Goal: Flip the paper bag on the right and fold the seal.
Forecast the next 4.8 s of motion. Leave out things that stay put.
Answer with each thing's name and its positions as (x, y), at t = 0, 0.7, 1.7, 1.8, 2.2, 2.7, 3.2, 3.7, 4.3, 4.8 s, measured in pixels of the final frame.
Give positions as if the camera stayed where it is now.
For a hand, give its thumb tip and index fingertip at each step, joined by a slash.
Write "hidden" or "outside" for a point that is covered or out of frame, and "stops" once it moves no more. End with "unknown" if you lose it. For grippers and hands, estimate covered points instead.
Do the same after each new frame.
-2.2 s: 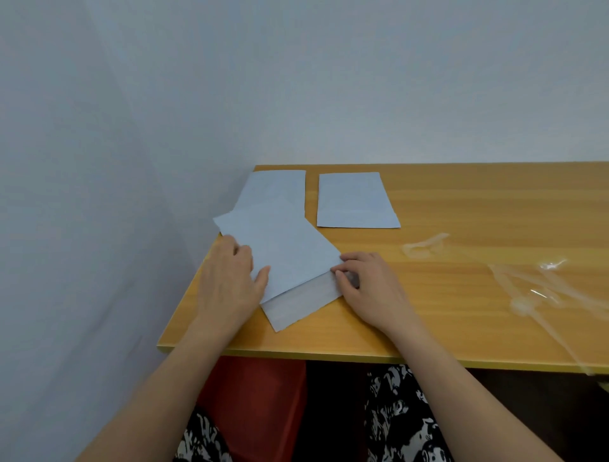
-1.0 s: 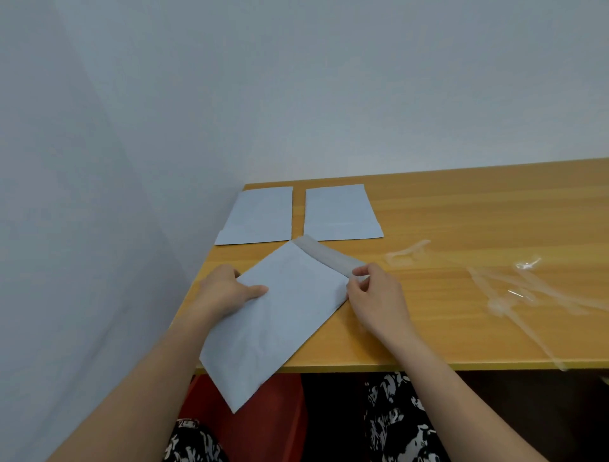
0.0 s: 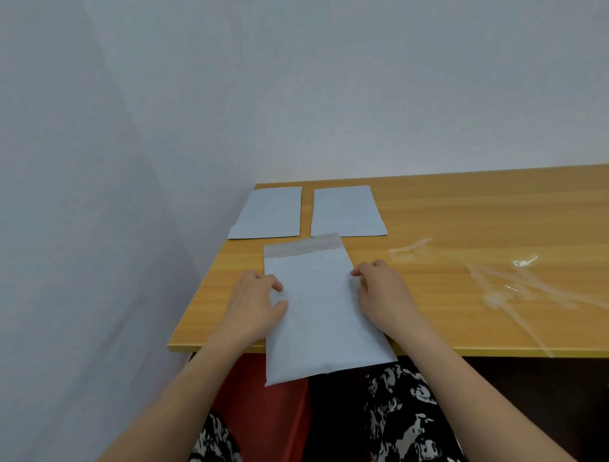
white paper mailer bag: (319, 305) (313, 302) (330, 320) (331, 322) (327, 324) (338, 324) (339, 329) (336, 328) (337, 331) (338, 334)
left hand: (284, 296)/(280, 282) (308, 282)/(295, 261) (296, 281)/(284, 257) (310, 276)/(308, 252) (307, 281)/(292, 261) (288, 267)/(274, 256) (287, 270)/(266, 245) (281, 265)/(264, 233) (277, 267)/(271, 242) (273, 271)/(281, 249)
right hand: (368, 283)/(353, 269) (315, 282)/(313, 260) (343, 279)/(341, 252) (317, 286)/(310, 256) (317, 280)/(325, 257) (351, 260)/(360, 256) (340, 254)/(348, 235) (343, 253)/(348, 225) (354, 256)/(354, 257) (358, 258)/(349, 255)

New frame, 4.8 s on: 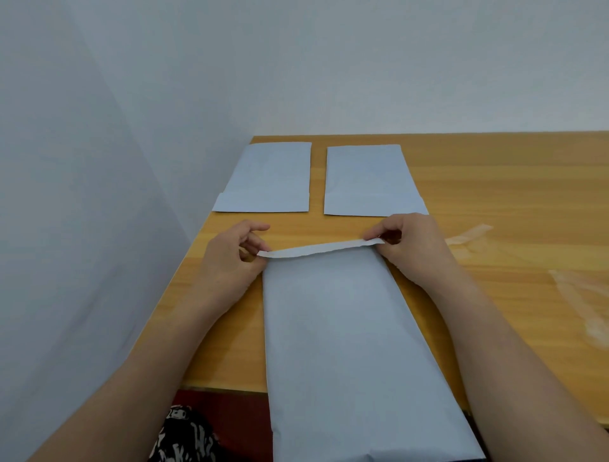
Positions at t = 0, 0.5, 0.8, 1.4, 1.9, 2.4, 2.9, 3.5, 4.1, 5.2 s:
white paper mailer bag: (344, 341) (345, 341) (346, 344) (348, 342) (347, 338) (335, 330) (331, 328) (329, 323) (329, 324) (344, 325)
left hand: (262, 253)/(274, 225) (260, 254)/(273, 239) (251, 258)/(272, 248) (277, 258)/(276, 248) (264, 263)/(270, 252) (264, 265)/(263, 238) (263, 265)/(262, 236) (265, 264)/(262, 236) (267, 264)/(254, 237) (262, 249)/(265, 249)
right hand: (377, 241)/(365, 236) (378, 239)/(366, 237) (379, 239)/(365, 238) (370, 239)/(365, 240) (370, 249)/(364, 241) (331, 242)/(323, 229) (268, 271)/(275, 239) (308, 264)/(323, 231) (334, 258)/(360, 225) (347, 242)/(358, 234)

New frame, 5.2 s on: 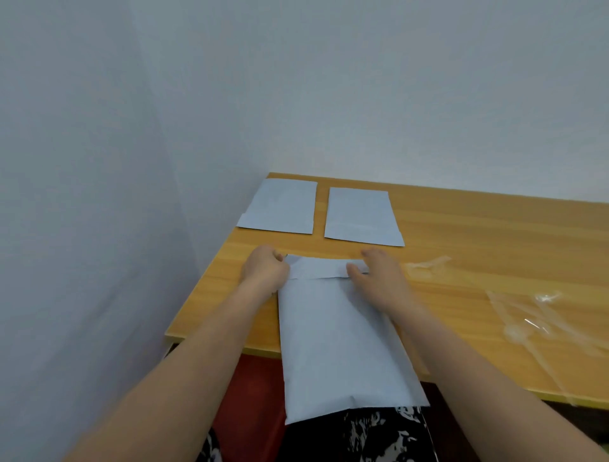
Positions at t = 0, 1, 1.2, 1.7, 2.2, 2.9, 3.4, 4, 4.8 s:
white paper mailer bag: (341, 329) (315, 251) stops
left hand: (282, 264)/(283, 265) (303, 271)/(288, 258) (306, 277)/(289, 266) (308, 290)/(295, 275) (304, 291)/(295, 276) (290, 297)/(285, 294) (286, 300)/(286, 299) (286, 301)/(281, 301) (291, 300)/(282, 303)
right hand: (348, 263)/(356, 259) (329, 281)/(333, 271) (360, 268)/(366, 296) (349, 267)/(357, 285) (316, 281)/(313, 255) (305, 294)/(315, 295) (290, 290)/(289, 285) (288, 281)/(286, 284) (299, 275)/(300, 282)

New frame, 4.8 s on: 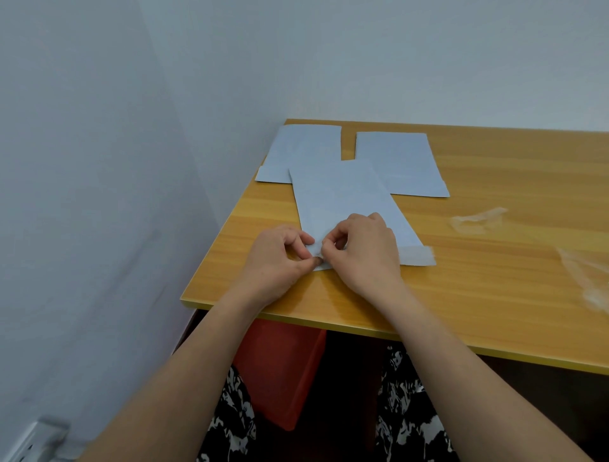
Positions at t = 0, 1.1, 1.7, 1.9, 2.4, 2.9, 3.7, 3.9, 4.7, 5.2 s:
clear plastic backing strip: hidden hidden hidden hidden (413, 211) (413, 211) (430, 218) (445, 216) (553, 201) (504, 235)
left hand: (318, 260)/(309, 263) (337, 255)/(336, 243) (338, 256)/(338, 250) (339, 256)/(338, 250) (339, 255)/(336, 251) (365, 248)/(362, 241) (360, 251)/(362, 250) stops
right hand: (327, 231)/(327, 240) (354, 234)/(355, 238) (371, 228)/(371, 236) (381, 224)/(380, 232) (417, 212)/(411, 215) (415, 208)/(412, 217) (441, 208)/(440, 218) (459, 204)/(461, 214) (553, 210)/(558, 209) (585, 201)/(580, 197)

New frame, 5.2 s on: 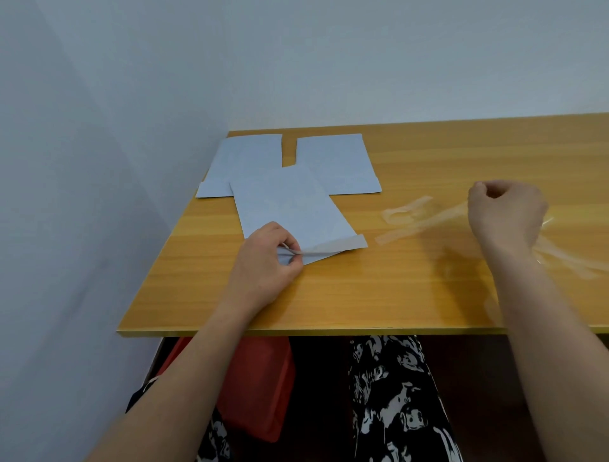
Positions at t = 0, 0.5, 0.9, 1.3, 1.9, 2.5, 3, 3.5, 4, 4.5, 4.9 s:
left hand: (300, 254)/(300, 251) (298, 255)/(297, 252) (280, 253)/(278, 230) (263, 249)/(256, 232) (257, 250)/(253, 237) (253, 251)/(256, 239) (234, 251)/(242, 245) (238, 285)/(256, 264) (258, 275)/(265, 245) (279, 278)/(264, 249) (279, 276)/(260, 247)
right hand: (485, 185)/(484, 181) (329, 262)/(322, 218) (325, 245)/(319, 223) (332, 233)/(334, 227) (339, 231)/(345, 228) (348, 231)/(349, 227) (365, 232)/(352, 218) (272, 277)/(263, 243) (278, 278)/(271, 245) (288, 272)/(286, 242) (315, 259)/(325, 228)

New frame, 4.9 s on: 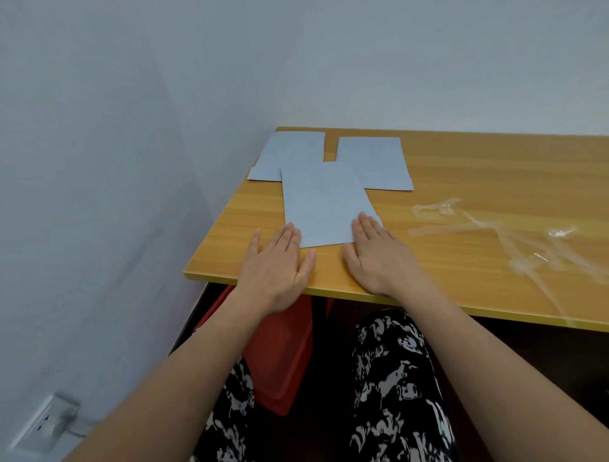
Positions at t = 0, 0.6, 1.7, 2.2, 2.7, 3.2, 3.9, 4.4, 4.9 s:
white paper mailer bag: (326, 201) (326, 200) (327, 199) (325, 201) (326, 198) (320, 186) (355, 163) (437, 141) (447, 151)
left hand: (313, 250)/(297, 225) (331, 246)/(318, 223) (341, 247)/(319, 223) (291, 213)/(283, 224) (312, 207)/(304, 195) (293, 214)/(298, 189) (310, 207)/(322, 184) (378, 179)/(378, 168) (386, 185)/(385, 172)
right hand: (346, 241)/(357, 216) (344, 238)/(345, 219) (345, 244)/(347, 222) (360, 243)/(369, 219) (361, 242)/(371, 217) (370, 221)/(378, 204) (420, 198)/(397, 173) (488, 158)/(476, 132) (419, 165)/(416, 166)

